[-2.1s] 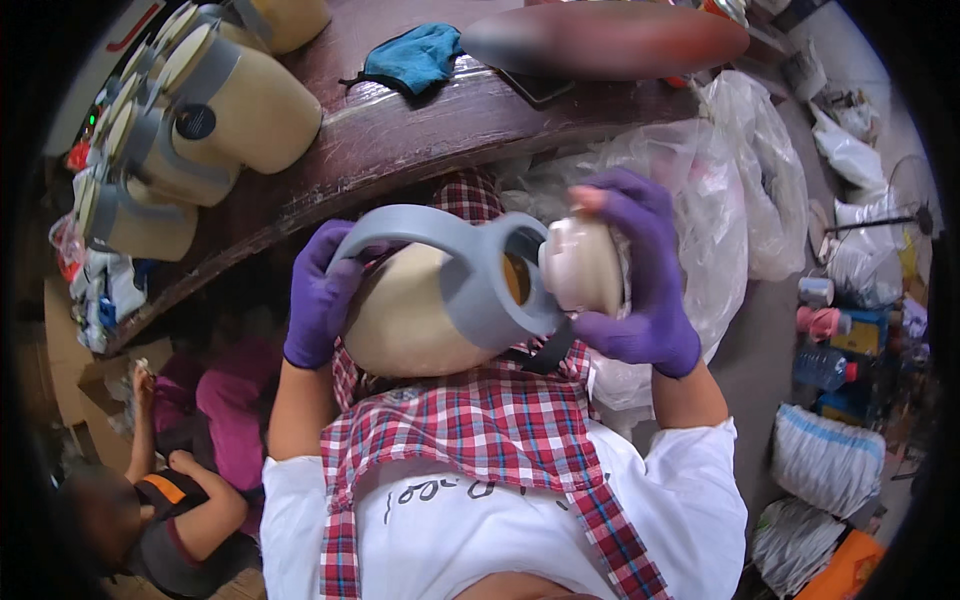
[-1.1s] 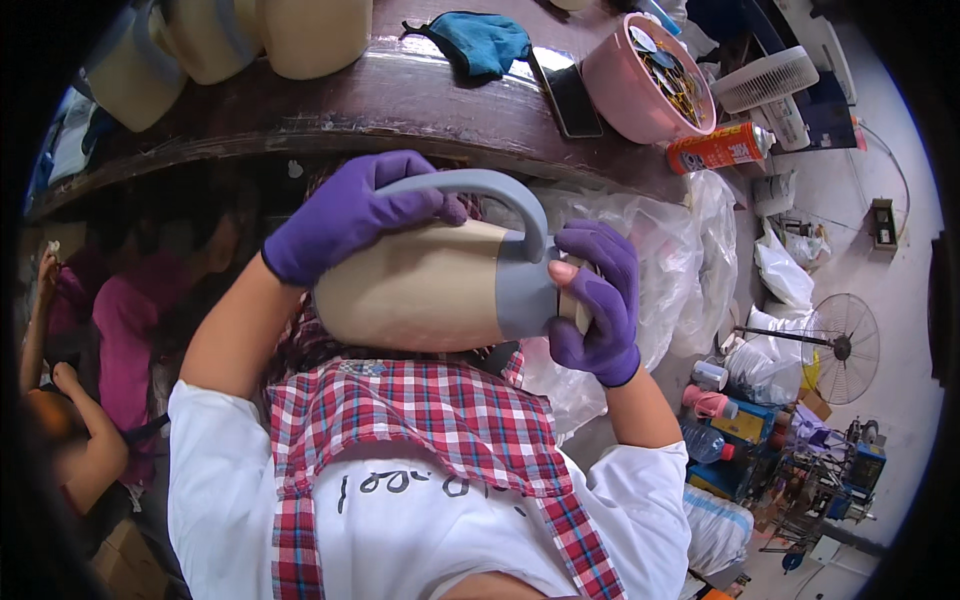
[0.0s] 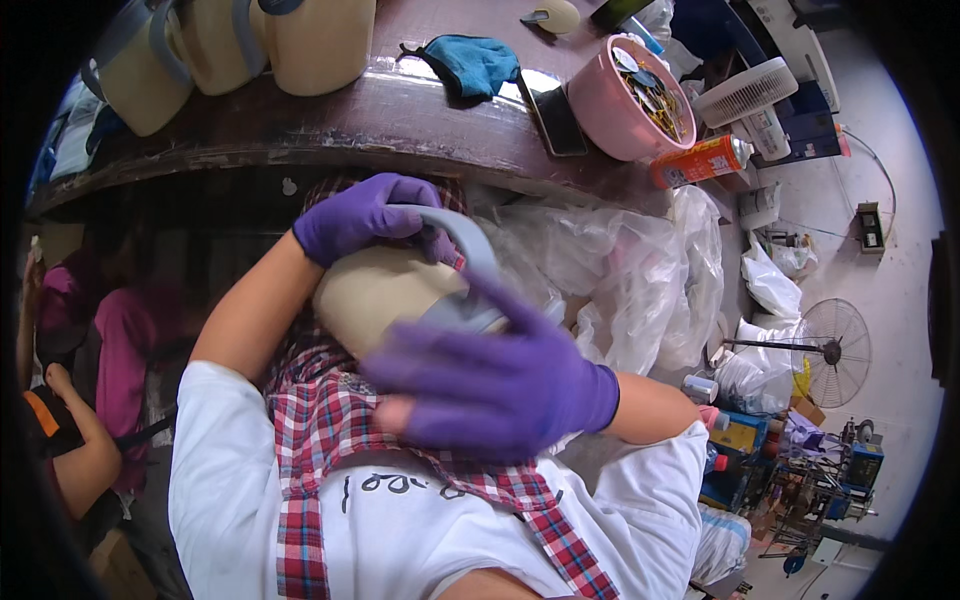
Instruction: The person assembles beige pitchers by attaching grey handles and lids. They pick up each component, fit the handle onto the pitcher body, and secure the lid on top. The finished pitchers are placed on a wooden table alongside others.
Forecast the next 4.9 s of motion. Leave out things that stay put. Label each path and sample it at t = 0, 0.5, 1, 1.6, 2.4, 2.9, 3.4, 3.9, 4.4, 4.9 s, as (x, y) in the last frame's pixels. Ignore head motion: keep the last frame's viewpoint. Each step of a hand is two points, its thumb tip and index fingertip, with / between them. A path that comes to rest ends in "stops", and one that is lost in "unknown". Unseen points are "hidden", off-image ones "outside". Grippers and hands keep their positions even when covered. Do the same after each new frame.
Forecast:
beige pitcher with grey handle: (405, 292) (400, 275) (406, 273) (417, 81) (439, 48) stops
beige pitcher lid with grey lever: (545, 258) (532, 251) (518, 243) outside outside stops
round tag with gold string: hidden hidden hidden hidden (696, 85) (440, 171) (410, 171) outside outside outside
left hand: (418, 220)/(431, 229) (399, 204)/(396, 213) (431, 286)/(423, 254) (363, 186)/(344, 141) (402, 189)/(392, 150) (410, 165)/(466, 170) (368, 158)/(395, 156) (404, 4)/outside outside outside
right hand: (448, 409)/(404, 381) (533, 305)/(493, 261) (525, 211)/(498, 215) (676, 107)/(664, 89) (698, 76)/(697, 76) (493, 162)/(492, 136) (449, 191)/(441, 159) (524, 26)/(528, 13) (455, 3)/outside (451, 29)/outside

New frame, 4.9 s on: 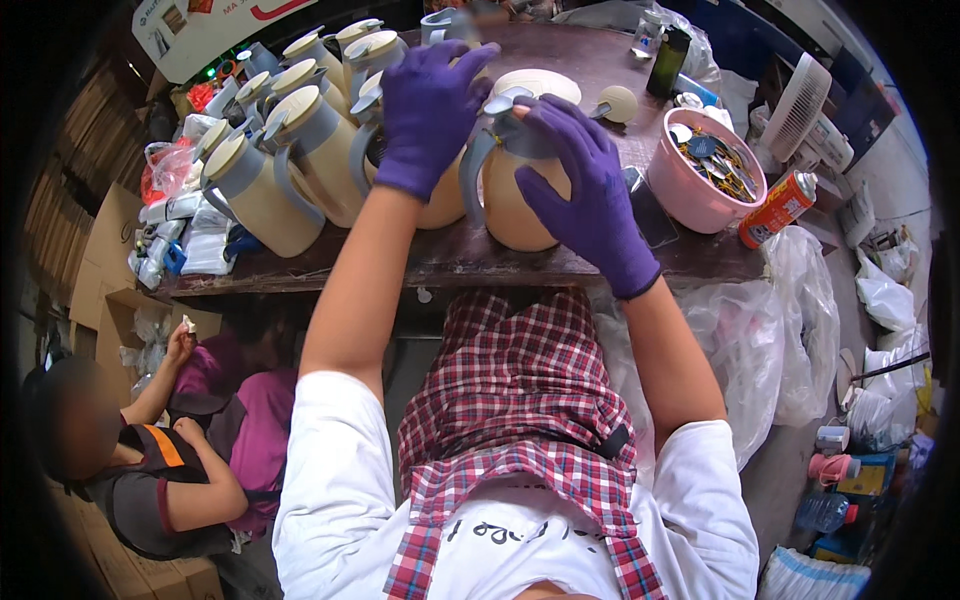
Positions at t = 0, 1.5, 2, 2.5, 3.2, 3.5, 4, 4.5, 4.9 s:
beige pitcher with grey handle: (525, 177) (446, 126) (378, 138) stops
beige pitcher lid with grey lever: (534, 90) (434, 57) (346, 69) stops
round tag with gold string: (519, 132) (403, 113) (319, 124) stops
beige pitcher with grey handle: hidden (428, 33) (428, 33) (467, 120) (461, 168) stops
round tag with gold string: hidden hidden hidden hidden (703, 135) (689, 151) (529, 265) (528, 270) (498, 203)
left hand: (480, 79)/(489, 48) (395, 183)/(391, 153) (368, 232)/(371, 217) (367, 225)/(373, 214) (459, 330)/(473, 320) (510, 323)/(529, 303) (450, 284)/(518, 276) (442, 288)/(454, 279) (407, 213)/(397, 188)
right hand: (527, 174)/(529, 112) (486, 165)/(499, 128) (451, 115)/(471, 86) (446, 176)/(451, 161) (704, 133)/(717, 138) (704, 158)/(696, 150) (550, 263)/(545, 253) (545, 265)/(541, 255) (519, 204)/(519, 189)

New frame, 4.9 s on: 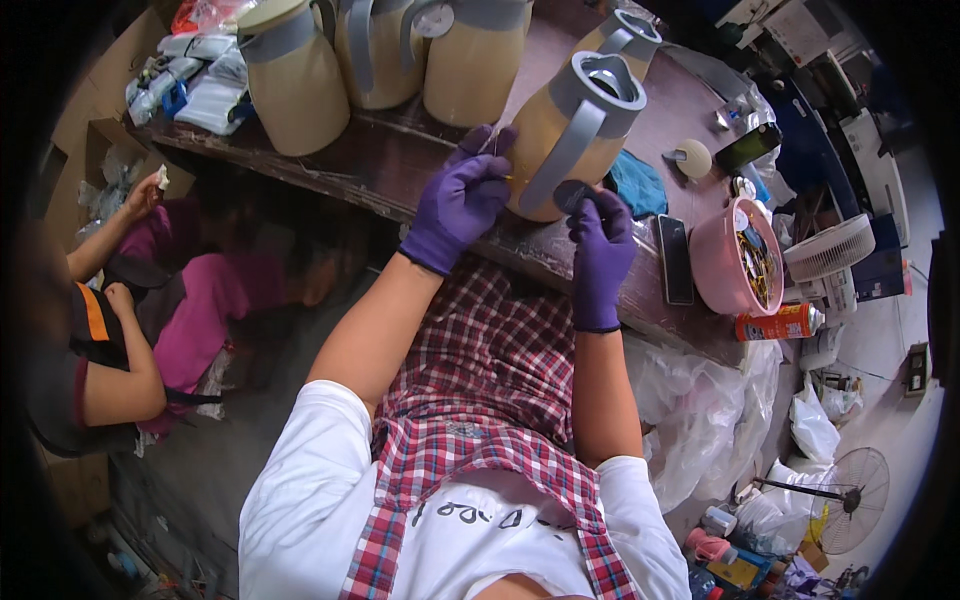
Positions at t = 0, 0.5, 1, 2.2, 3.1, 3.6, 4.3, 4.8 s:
beige pitcher with grey handle: (573, 139) (573, 139) (573, 139) (573, 139) (553, 145) (498, 126) (493, 371) (521, 376)
round tag with gold string: (574, 196) (619, 121) (596, 113) (570, 120) (536, 31) hidden hidden hidden
left hand: (483, 158)/(488, 129) (566, 96)/(577, 90) (589, 103)/(611, 92) (567, 99)/(593, 85) (527, 21)/(541, 4) (419, 146)/(418, 118) (461, 344)/(463, 320) (512, 348)/(508, 323)
right hand: (586, 206)/(592, 192) (630, 128)/(638, 109) (605, 116)/(623, 101) (581, 111)/(580, 91) (571, 132)/(579, 102) (584, 306)/(591, 291) (625, 445)/(626, 440) (617, 450)/(634, 442)

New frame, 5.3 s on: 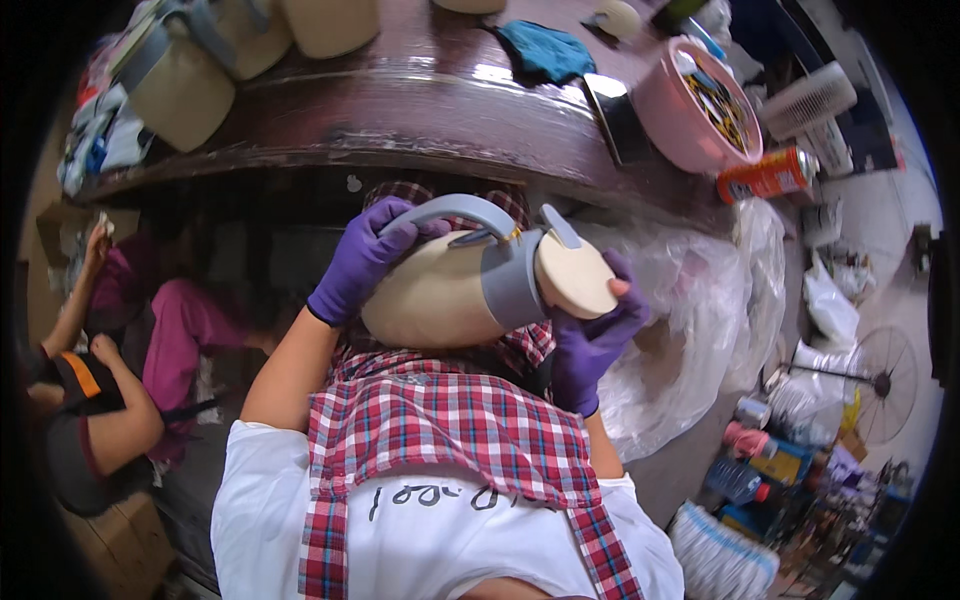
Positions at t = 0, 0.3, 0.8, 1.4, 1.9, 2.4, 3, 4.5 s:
beige pitcher with grey handle: (450, 285) (452, 294) (467, 283) (449, 291) (460, 281) (330, 69) (268, 22) hidden
round tag with gold string: (473, 238) (486, 248) (530, 281) (484, 262) (500, 278) hidden hidden hidden
beige pitcher lid with grey lever: (574, 274) (549, 282) (585, 273) (546, 278) (559, 261) outside outside hidden
beige pitcher with grey handle: (473, 4) (473, 4) (473, 4) (473, 4) (473, 4) (473, 4) (473, 4) (407, 45)
left hand: (415, 224)/(427, 221) (432, 237)/(438, 226) (508, 324)/(500, 280) (452, 280)/(450, 253) (459, 315)/(463, 284) (298, 165)/(297, 133) (249, 70)/(239, 73) (296, 116)/(294, 83)
right hand: (550, 307)/(617, 278) (572, 284)/(580, 218) (581, 261)/(588, 213) (561, 239)/(546, 183) (578, 222)/(546, 212) (534, 224)/(518, 214) (478, 255)/(474, 242) (549, 291)/(540, 274)

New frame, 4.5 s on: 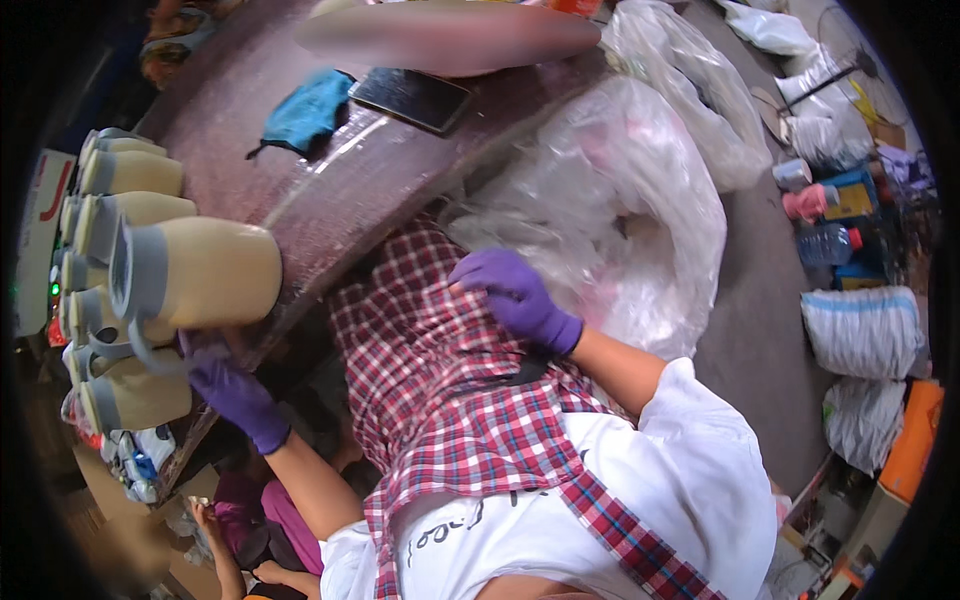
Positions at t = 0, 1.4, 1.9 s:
beige pitcher with grey handle: (198, 274) (422, 351) (405, 361)
left hand: (213, 355)/(192, 335) (371, 379)/(360, 348) (349, 359)/(347, 338)
right hand: (489, 287)/(467, 284) (587, 253)/(589, 249) (605, 261)/(595, 230)

